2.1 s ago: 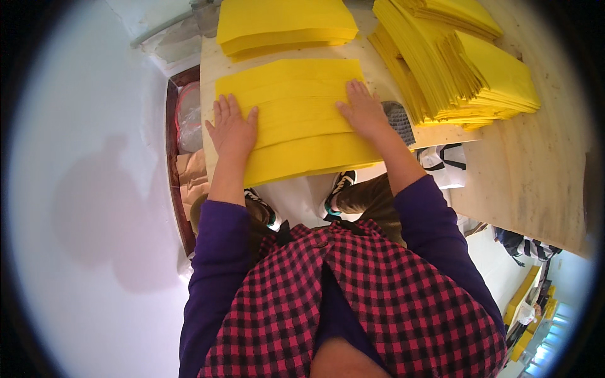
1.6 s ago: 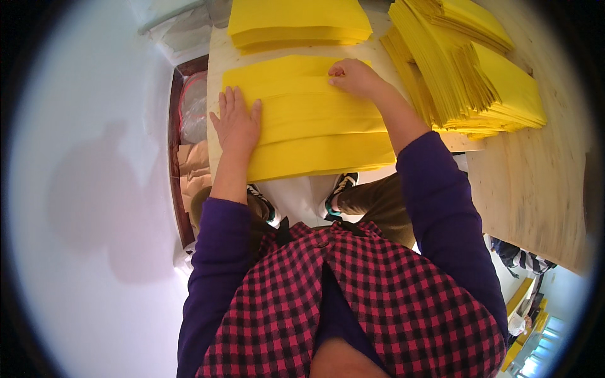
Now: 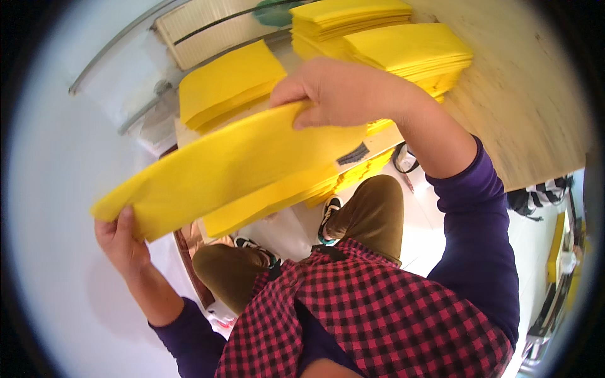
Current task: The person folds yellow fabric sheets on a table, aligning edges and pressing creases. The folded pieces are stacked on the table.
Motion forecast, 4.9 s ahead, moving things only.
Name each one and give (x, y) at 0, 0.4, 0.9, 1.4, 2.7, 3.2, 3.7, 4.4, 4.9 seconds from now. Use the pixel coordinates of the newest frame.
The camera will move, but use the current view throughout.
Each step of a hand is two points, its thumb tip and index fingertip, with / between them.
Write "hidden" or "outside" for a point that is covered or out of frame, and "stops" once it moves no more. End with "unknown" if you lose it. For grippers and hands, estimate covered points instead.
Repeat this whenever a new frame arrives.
folded yellow fabric bundle: (227, 166) (292, 67) (387, 15) (396, 45) (414, 46) (411, 52) stops
left hand: (124, 209)/(118, 193) (120, 124)/(113, 106) (336, 34)/(361, 27) (344, 64)/(365, 57) (362, 42)/(346, 32) (208, 145)/(197, 131) (179, 257)/(173, 250) (188, 250)/(183, 242) (188, 251)/(183, 242)
right hand: (293, 118)/(280, 103) (397, 44)/(386, 31) (461, 16)/(459, 8) (453, 55)/(448, 44) (414, 161)/(416, 151) (380, 186)/(381, 175) (342, 149)/(346, 140) (349, 148)/(349, 145) (354, 147)/(351, 141)

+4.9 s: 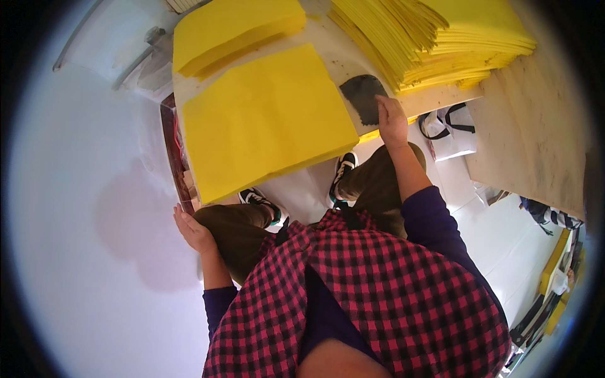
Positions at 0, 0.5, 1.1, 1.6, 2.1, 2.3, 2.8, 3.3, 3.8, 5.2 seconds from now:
left hand: (184, 214)/(179, 204) (183, 215)/(179, 204) (182, 215)/(178, 204) (182, 215)/(178, 204) (212, 159)/(210, 157) (206, 132)/(203, 129) (203, 125)/(201, 123) (203, 103)/(199, 99) (198, 123)/(196, 119) (206, 132)/(205, 123)
right hand: (380, 105)/(377, 98) (364, 132)/(361, 121) (371, 124)/(371, 112) (378, 104)/(378, 101) (320, 106)/(317, 100) (306, 78)/(306, 73) (304, 71)/(305, 66) (286, 55)/(289, 49) (302, 76)/(305, 66) (299, 79)/(299, 69)

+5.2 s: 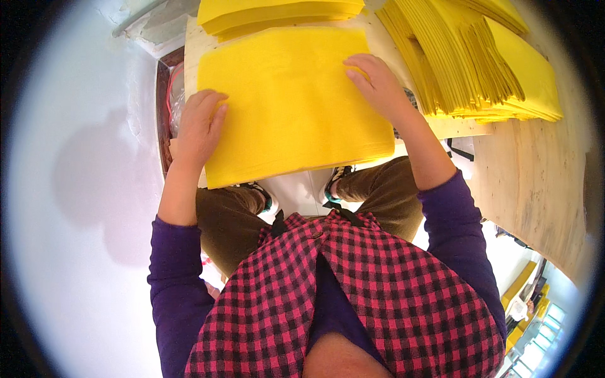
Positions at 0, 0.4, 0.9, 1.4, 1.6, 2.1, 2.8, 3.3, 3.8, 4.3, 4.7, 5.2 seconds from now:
left hand: (225, 103)/(225, 92) (211, 82)/(210, 77) (211, 90)/(210, 85) (210, 96)/(209, 91) (210, 120)/(209, 114) (211, 122)/(211, 118) (210, 103)/(210, 98) (211, 105)/(210, 100) (205, 118)/(203, 114) (207, 116)/(205, 112) (206, 111)/(205, 107) (206, 120)/(205, 115)
right hand: (348, 73)/(347, 62) (350, 51)/(353, 47) (358, 57)/(359, 51) (355, 67)/(357, 60) (362, 93)/(361, 84) (360, 98)/(360, 87) (354, 70)/(357, 63) (354, 70)/(358, 62) (351, 80)/(357, 68) (351, 82)/(356, 70) (349, 79)/(353, 69) (353, 90)/(356, 77)

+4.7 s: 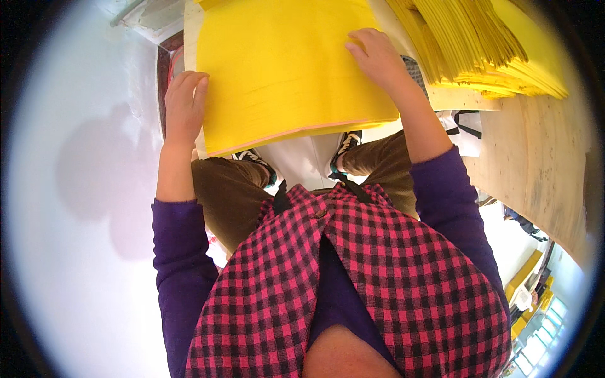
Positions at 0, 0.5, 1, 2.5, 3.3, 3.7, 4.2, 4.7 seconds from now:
left hand: (205, 81)/(204, 78) (205, 89)/(204, 85) (212, 103)/(208, 85) (214, 114)/(213, 97) (204, 116)/(201, 97) (212, 118)/(210, 101) (211, 117)/(211, 105) (208, 114)/(209, 107)
right hand: (350, 47)/(354, 37) (355, 57)/(358, 45) (367, 66)/(370, 50) (391, 71)/(395, 61) (389, 77)/(393, 68) stops

